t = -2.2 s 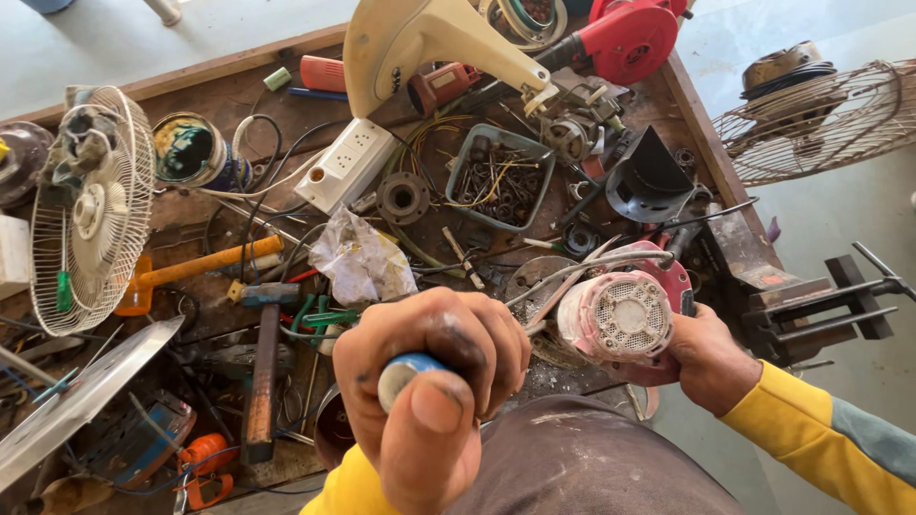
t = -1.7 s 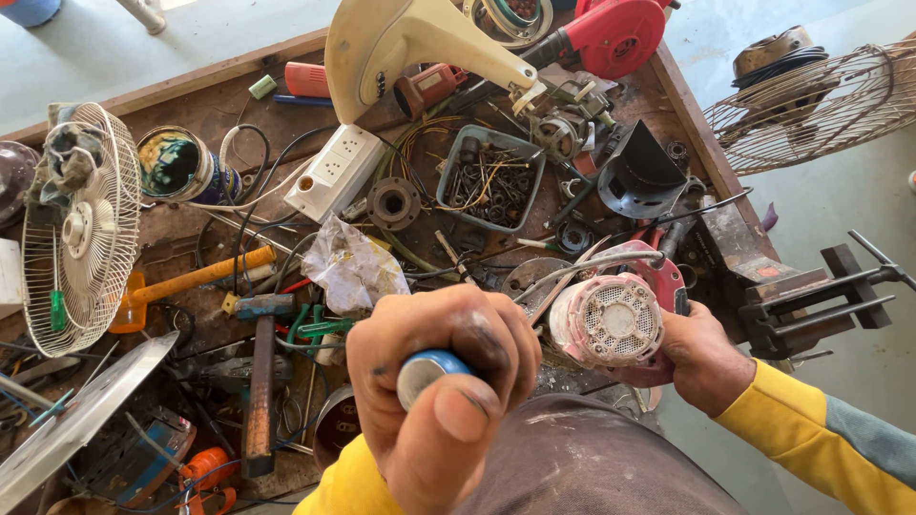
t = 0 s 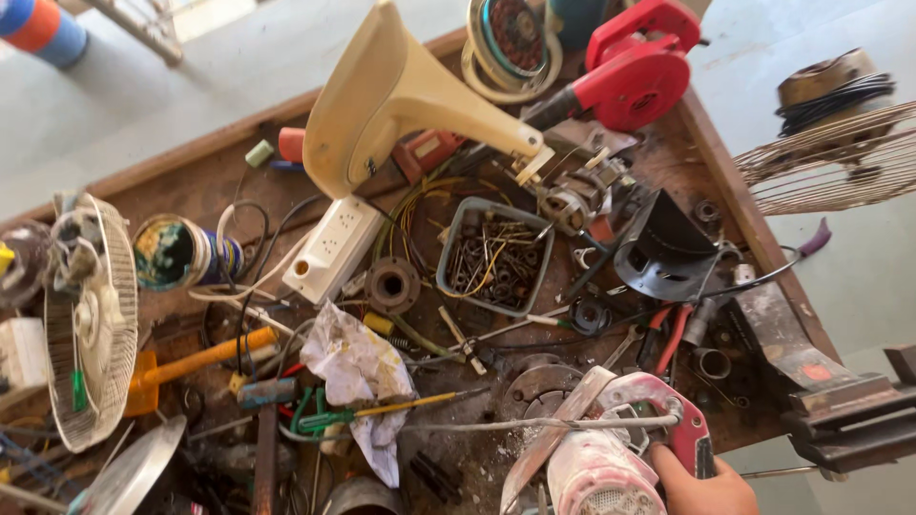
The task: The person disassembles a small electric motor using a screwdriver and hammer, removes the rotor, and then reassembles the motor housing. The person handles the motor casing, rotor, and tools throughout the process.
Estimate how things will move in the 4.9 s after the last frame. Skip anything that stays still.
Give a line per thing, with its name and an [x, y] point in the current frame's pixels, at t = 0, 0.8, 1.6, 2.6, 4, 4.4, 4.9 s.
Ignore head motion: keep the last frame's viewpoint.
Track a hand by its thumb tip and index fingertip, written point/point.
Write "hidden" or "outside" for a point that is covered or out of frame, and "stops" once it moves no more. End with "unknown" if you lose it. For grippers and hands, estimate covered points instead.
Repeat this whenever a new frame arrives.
pink and white electric cutter motor: [608, 458] [615, 463] [656, 396] [597, 430] [571, 480] [554, 466] [550, 459]
right hand: [656, 461]/[671, 466] [659, 444]/[675, 453] [637, 416]/[631, 420] [628, 420]/[625, 423] [591, 411]/[588, 394] [567, 430]/[570, 410] [556, 430]/[560, 411]

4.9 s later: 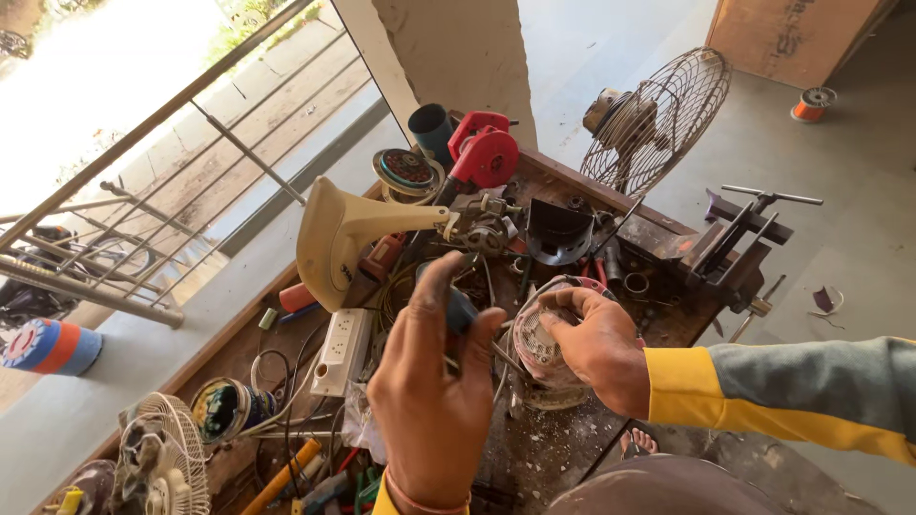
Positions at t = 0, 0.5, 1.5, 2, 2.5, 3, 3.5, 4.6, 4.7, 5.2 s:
blue-handled long screwdriver: [467, 318] [471, 320] hidden hidden hidden hidden hidden [491, 325] [493, 299] [493, 333]
pink and white electric cutter motor: [551, 343] [558, 347] [558, 340] [557, 346] [570, 339] [565, 346] [559, 356] [582, 339] [580, 348] [568, 344]
left hand: [490, 311]/[452, 259] [499, 313]/[462, 276] [498, 285]/[507, 322] [483, 288]/[500, 332] [504, 286]/[525, 316] [514, 297]/[526, 335] [496, 314]/[514, 339] [505, 266]/[514, 288] [523, 280]/[519, 275] [525, 344]/[486, 291]
right hand: [541, 315]/[542, 308] [549, 326]/[548, 319] [551, 340]/[555, 328] [555, 342]/[557, 331] [557, 337]/[560, 324] [552, 345]/[555, 334] [551, 346]/[555, 335] [565, 332]/[565, 326] [566, 332]/[565, 324] [568, 324]/[565, 315]

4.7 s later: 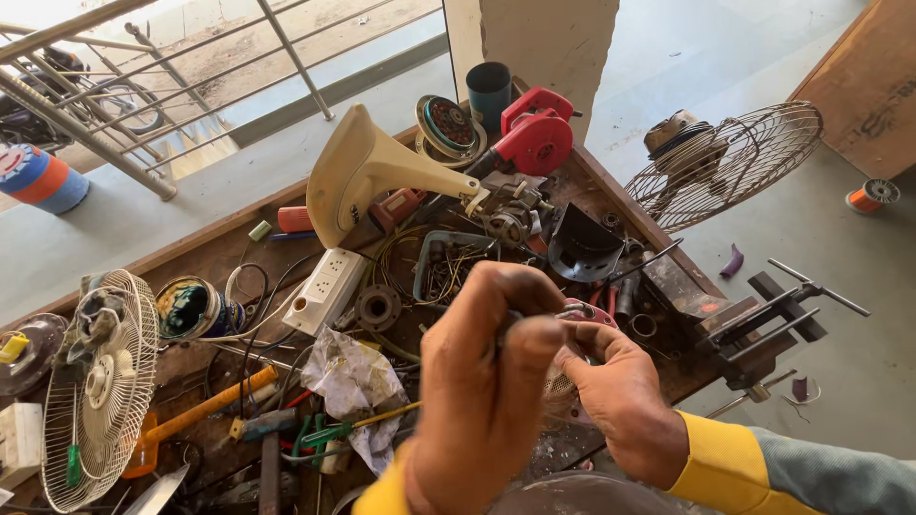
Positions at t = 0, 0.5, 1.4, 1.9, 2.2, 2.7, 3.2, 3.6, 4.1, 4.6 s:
blue-handled long screwdriver: [507, 329] [495, 359] [516, 335] [464, 352] [464, 337] hidden hidden hidden [517, 344] [523, 369]
pink and white electric cutter motor: [567, 363] [555, 357] [558, 382] [554, 369] [565, 364] [575, 375] [570, 363] [556, 372] [573, 350] [579, 346]
left hand: [550, 319]/[542, 306] [527, 378]/[497, 310] [510, 366]/[536, 293] [516, 394]/[524, 405] [503, 300]/[511, 319] [529, 286]/[538, 325] [521, 308]/[528, 308] [544, 304]/[538, 348] [557, 379]/[547, 404] [565, 379]/[541, 408]

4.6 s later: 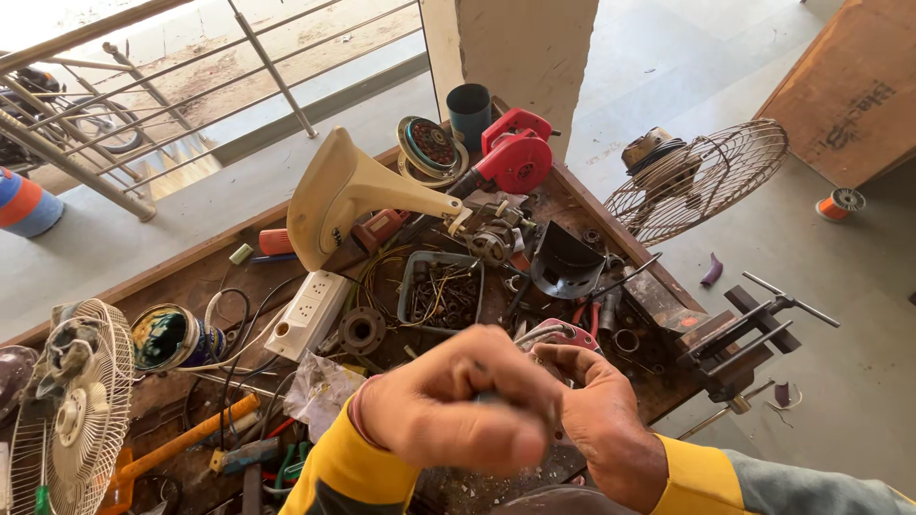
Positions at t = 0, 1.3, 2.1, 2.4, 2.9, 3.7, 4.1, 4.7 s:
blue-handled long screwdriver: [490, 399] [488, 323] [471, 363] [438, 299] [475, 324] [477, 323] [440, 291] hidden
pink and white electric cutter motor: [555, 365] [534, 391] [528, 374] [552, 364] [536, 365] [537, 374] [548, 369] [546, 364]
left hand: [529, 408]/[508, 437] [525, 319]/[527, 345] [512, 286]/[520, 328] [479, 255]/[502, 277] [494, 330]/[491, 258] [504, 331]/[501, 307] [484, 241]/[500, 280] [465, 301]/[486, 347]
right hand: [528, 373]/[535, 353] [534, 348]/[534, 342] [533, 334]/[536, 321] [534, 333]/[535, 321] [538, 337]/[537, 326] [533, 338]/[531, 326] [533, 342]/[533, 329] [532, 352]/[533, 338]

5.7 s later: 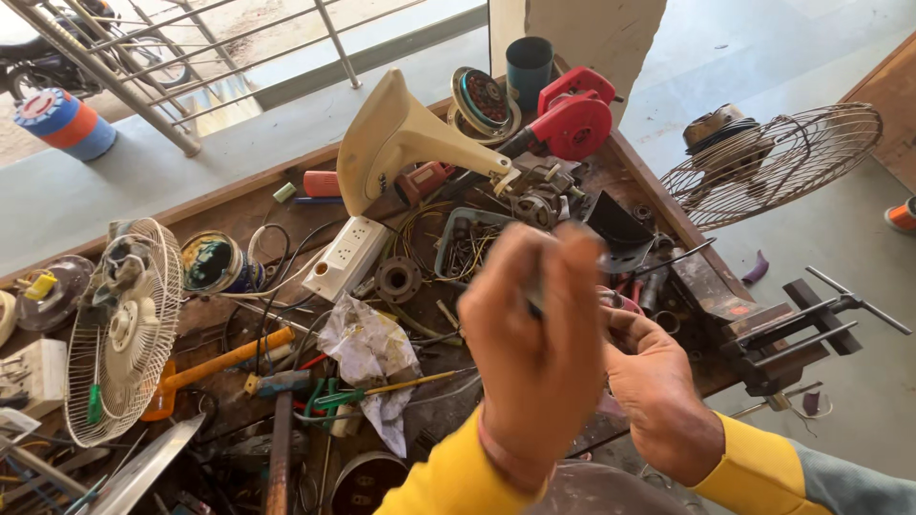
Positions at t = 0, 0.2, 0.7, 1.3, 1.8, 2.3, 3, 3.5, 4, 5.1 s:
blue-handled long screwdriver: [535, 293] [579, 393] [543, 331] [563, 336] [572, 341] [583, 346] hidden hidden [587, 318] [526, 334]
pink and white electric cutter motor: [608, 351] [600, 307] hidden hidden [578, 394] [580, 382] [584, 367] [593, 360] [608, 376] [581, 352]
left hand: [600, 259]/[601, 289] [645, 398]/[647, 409] [597, 329]/[597, 340] [604, 373]/[635, 374] [613, 322]/[600, 353] [625, 318]/[626, 337] [582, 361]/[634, 297] [594, 337]/[616, 249] [587, 365]/[603, 280] [549, 361]/[534, 346]
right hand: [585, 335]/[590, 315] [585, 339]/[592, 313] [593, 328]/[593, 316] [617, 332]/[592, 326] [574, 347]/[582, 325] [580, 343]/[589, 320] [588, 335]/[588, 325] [588, 332]/[590, 317] [588, 340]/[592, 316] [590, 329]/[590, 316]

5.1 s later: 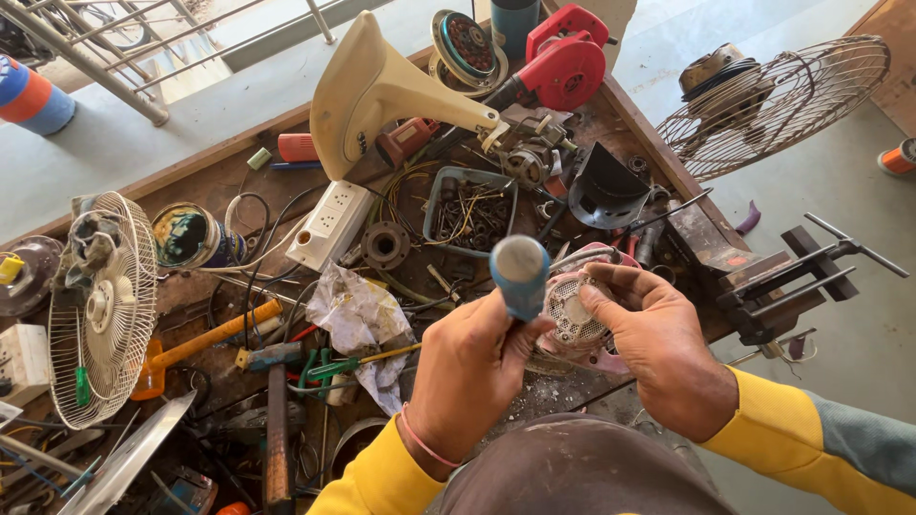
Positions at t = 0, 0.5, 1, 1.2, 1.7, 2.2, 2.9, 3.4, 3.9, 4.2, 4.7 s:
blue-handled long screwdriver: [522, 293] [561, 278] [515, 275] [548, 281] [510, 298] [484, 311] [482, 303] [473, 330] [464, 474] [393, 498] [437, 514]
pink and white electric cutter motor: [577, 312] [580, 322] [572, 306] [581, 317] [584, 308] [577, 303] [574, 300] [577, 296] [566, 328] [550, 332] [544, 322]
left hand: [547, 321]/[531, 306] [555, 314]/[530, 304] [538, 309]/[522, 289] [548, 318]/[543, 296] [550, 330]/[524, 310] [528, 338]/[518, 314] [527, 318]/[511, 308] [523, 332]/[511, 311] [437, 422]/[436, 397] outside/[396, 441] outside/[433, 494]
right hand: [587, 288]/[587, 275] [585, 288]/[589, 276] [584, 283]/[584, 269] [584, 282]/[584, 268] [607, 265]/[605, 260] [553, 275]/[579, 258] [533, 274]/[561, 255] [532, 271]/[556, 250] [534, 271]/[549, 256] [531, 263]/[541, 267] [515, 268]/[549, 255]

